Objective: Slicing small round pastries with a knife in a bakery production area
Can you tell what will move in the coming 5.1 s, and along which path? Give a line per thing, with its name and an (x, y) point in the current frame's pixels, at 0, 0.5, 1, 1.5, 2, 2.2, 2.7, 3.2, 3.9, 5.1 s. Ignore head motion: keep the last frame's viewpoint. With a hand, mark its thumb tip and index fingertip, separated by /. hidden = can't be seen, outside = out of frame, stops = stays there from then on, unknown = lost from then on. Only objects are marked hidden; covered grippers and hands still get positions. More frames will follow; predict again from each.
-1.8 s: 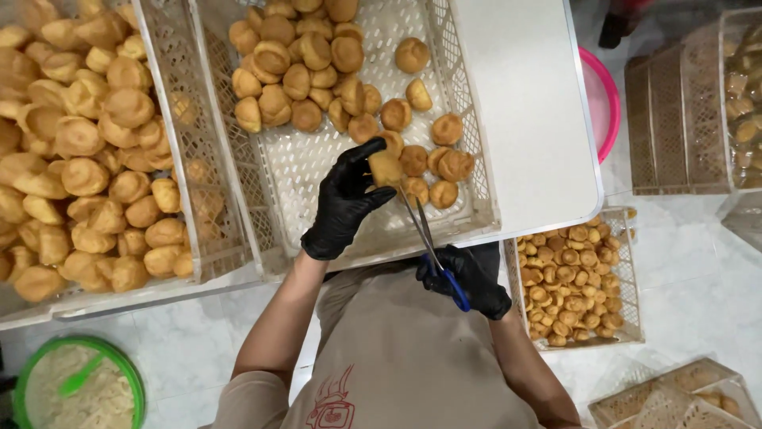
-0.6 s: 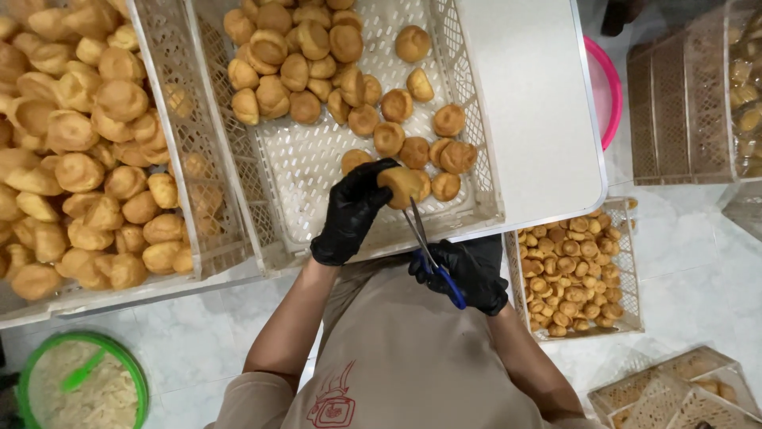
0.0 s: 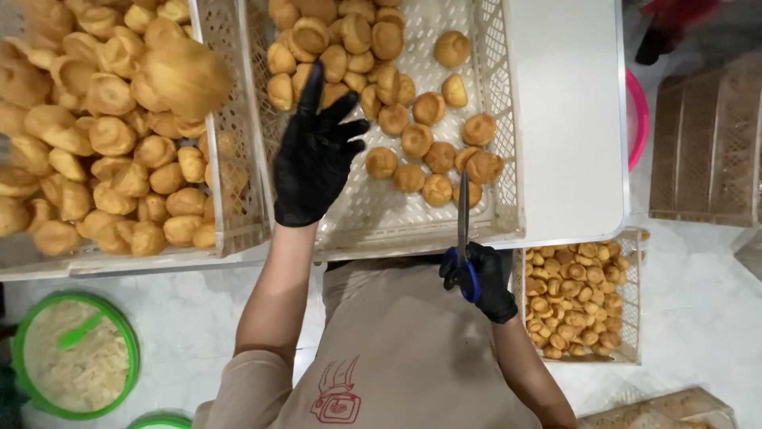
blue-handled scissors: (462, 244) (460, 248) (452, 266) (445, 265) (437, 261) (465, 252) (466, 248) (464, 255) (448, 266) (485, 253)
round golden pastry: (381, 162) (390, 162) (405, 181) (406, 182) (417, 216) (348, 150) hidden hidden hidden hidden
round golden pastry: (410, 179) (410, 179) (410, 179) (410, 179) (410, 179) (410, 179) (411, 182) (427, 166) (433, 208) hidden
round golden pastry: (437, 191) (437, 191) (437, 191) (437, 191) (437, 191) (437, 191) (437, 191) (437, 191) hidden (452, 183)
left hand: (309, 123)/(330, 90) (396, 178)/(386, 145) (416, 182)/(416, 150) (420, 189)/(420, 153) (429, 233)/(439, 200) (343, 178)/(349, 122) (419, 204)/(424, 172) (422, 172)/(430, 136) (436, 218)/(443, 185) (451, 197)/(467, 163)
right hand: (462, 248)/(450, 258) (463, 252)/(453, 260) (444, 294)/(447, 278) (450, 276)/(449, 273) (446, 267)/(440, 275) (451, 272)/(450, 270) (468, 257)/(457, 259) (443, 273)/(448, 269) (437, 286)/(439, 275) (449, 276)/(455, 268)

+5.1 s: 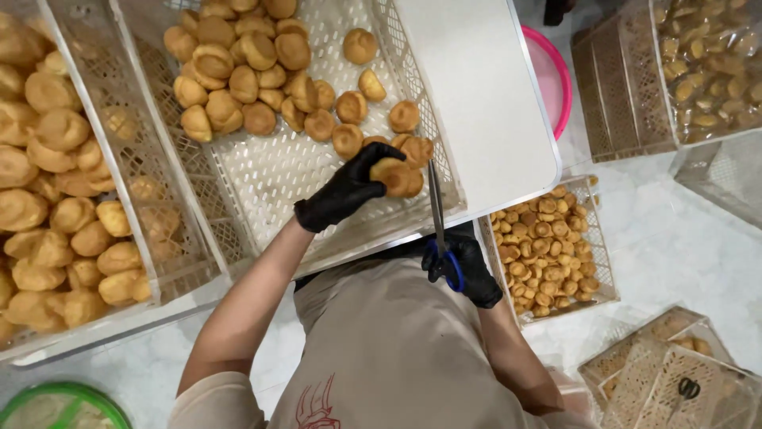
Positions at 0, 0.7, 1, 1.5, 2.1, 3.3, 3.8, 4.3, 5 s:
blue-handled scissors: (441, 236) (415, 255) (408, 255) (430, 238) (430, 235) (415, 251) (413, 252) (426, 237) (439, 228)
round golden pastry: (391, 176) (355, 172) (380, 208) (74, 98) hidden hidden hidden hidden hidden
round golden pastry: (417, 150) (417, 150) (417, 150) (417, 150) (419, 147) (363, 163) (381, 188) (340, 169) hidden
left hand: (393, 190)/(400, 154) (364, 176)/(358, 144) (386, 220)/(395, 192) (92, 126)/(149, 40) (420, 169)/(424, 135) (382, 185)/(347, 131) (397, 217)/(384, 162) (357, 196)/(349, 146) (377, 63)/(360, 28)
right hand: (412, 266)/(417, 257) (406, 288)/(409, 268) (392, 293)/(398, 278) (434, 266)/(425, 271) (425, 252)/(426, 248) (408, 260)/(405, 262) (399, 275)/(398, 267) (420, 251)/(418, 255) (437, 242)/(435, 241)

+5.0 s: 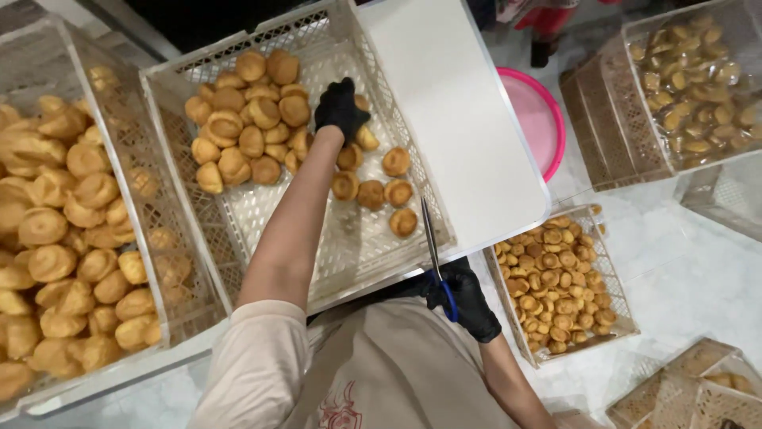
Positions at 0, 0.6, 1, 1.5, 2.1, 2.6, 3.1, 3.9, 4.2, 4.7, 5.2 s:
blue-handled scissors: (436, 265) (413, 281) (407, 290) (404, 294) (432, 267) (431, 267) (417, 272) (401, 288) (412, 275) (423, 266) (430, 263)
round golden pastry: (355, 105) (356, 197) (350, 214) (374, 253) hidden hidden hidden hidden hidden hidden hidden
round golden pastry: (349, 156) (349, 156) (349, 156) (349, 156) (349, 156) (353, 160) (366, 192) (373, 238) (345, 225) hidden hidden
round golden pastry: (367, 138) (367, 138) (367, 138) (367, 138) (367, 138) (367, 138) (367, 138) (367, 138) (367, 138) (367, 138) (367, 176)
left hand: (370, 116)/(354, 88) (355, 199)/(353, 167) (352, 221)/(350, 191) (373, 260)/(382, 235) (331, 174)/(300, 112) (361, 174)/(359, 147) (377, 205)/(356, 167) (386, 264)/(368, 197) (347, 236)/(338, 206) (380, 186)/(380, 147) (375, 182)/(368, 148)
right hand: (434, 278)/(432, 278) (413, 273)/(405, 295) (399, 317)/(399, 309) (402, 299)/(407, 307) (431, 274)/(425, 286) (432, 273)/(433, 282) (406, 301)/(407, 292) (396, 288)/(398, 296) (417, 284)/(413, 288) (409, 293)/(409, 283) (413, 287)/(417, 283)

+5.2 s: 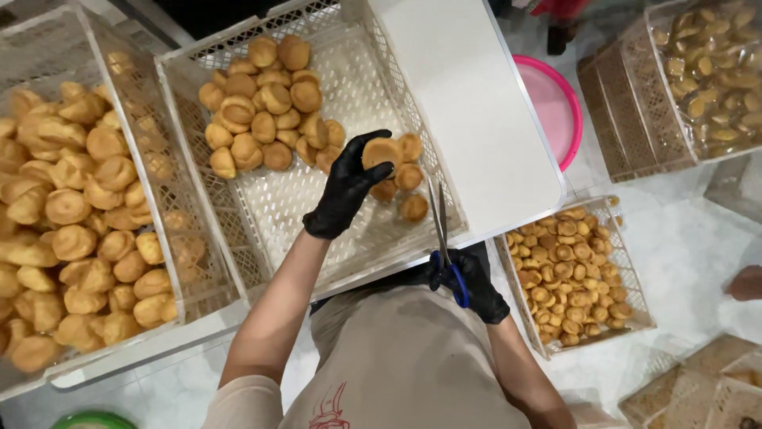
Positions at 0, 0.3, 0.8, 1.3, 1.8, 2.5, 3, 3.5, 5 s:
blue-handled scissors: (443, 248) (432, 263) (426, 267) (453, 242) (451, 244) (438, 262) (440, 257) (448, 240) (428, 271)
round golden pastry: (382, 156) (379, 183) (406, 214) (143, 147) hidden hidden hidden hidden hidden
round golden pastry: (408, 148) (408, 148) (408, 148) (408, 148) (412, 146) (401, 180) (394, 215) hidden hidden
round golden pastry: (356, 175) (356, 175) (356, 175) (356, 175) (356, 175) (356, 175) (356, 175) (356, 175) (380, 229)
left hand: (389, 164)/(382, 130) (384, 184)/(379, 155) (412, 224)/(412, 190) (329, 193)/(302, 125) (421, 160)/(409, 129) (409, 202)/(388, 155) (397, 235)/(390, 192) (362, 177)/(362, 146) (396, 241)/(401, 209)
right hand: (426, 271)/(430, 267) (423, 269)/(421, 277) (421, 260)/(417, 274) (443, 262)/(446, 266) (443, 256)/(445, 262) (431, 281)/(427, 274) (438, 262)/(434, 270) (440, 255)/(442, 257) (427, 279)/(429, 283)

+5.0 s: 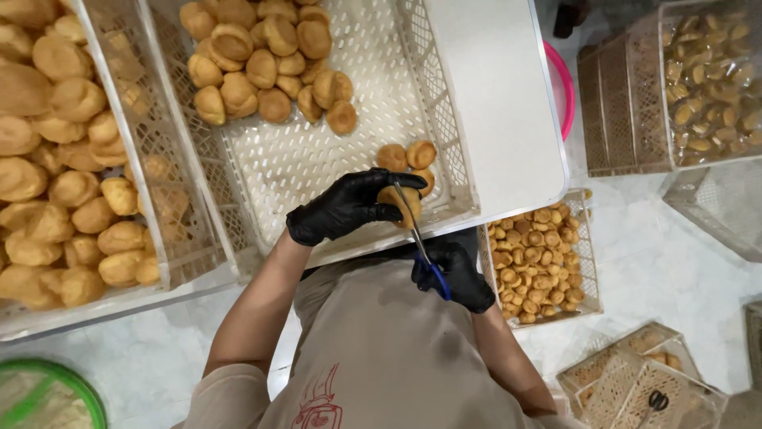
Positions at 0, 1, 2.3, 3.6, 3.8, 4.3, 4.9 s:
blue-handled scissors: (421, 248) (458, 236) (462, 231) (426, 254) (421, 253) (448, 224) (457, 221)
round golden pastry: (421, 154) (439, 139) (7, 42) hidden hidden hidden hidden
round golden pastry: (392, 158) (392, 158) (392, 158) (382, 174) (394, 198) (27, 55) hidden
left hand: (410, 218)/(419, 184) (435, 141)/(446, 109) (345, 170)/(312, 62) (387, 184)/(393, 142) (399, 208)/(411, 171) (285, 119)/(221, 48) (431, 187)/(441, 147)
right hand: (420, 256)/(421, 259) (454, 241)/(454, 247) (451, 247)/(447, 248) (414, 291)/(416, 280) (405, 284)/(408, 269) (438, 243)/(434, 242) (435, 245)/(439, 243)

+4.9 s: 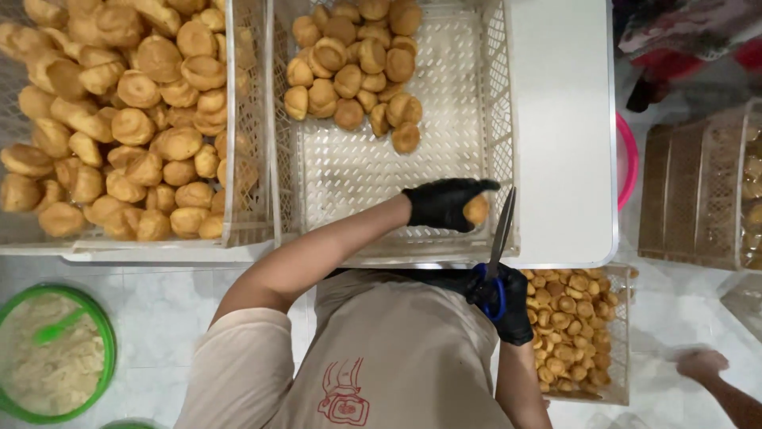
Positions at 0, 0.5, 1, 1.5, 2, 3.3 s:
blue-handled scissors: (494, 262) (452, 277) (438, 282) (483, 261) (490, 258) (502, 217)
round golden pastry: (475, 211) (429, 184) (432, 224) (207, 110) hidden hidden
heap of golden pastries: (355, 69) (355, 69) (355, 69) (355, 69) (358, 68) (381, 171)
left hand: (476, 223)/(494, 187) (441, 207)/(429, 149) (440, 254)/(444, 184) (264, 105)/(183, 64) (377, 23)/outside (422, 138)/(422, 112)
right hand: (467, 280)/(471, 279) (437, 301)/(438, 288) (432, 275)/(431, 284) (474, 268)/(469, 279) (466, 274)/(474, 269) (502, 222)/(505, 228)

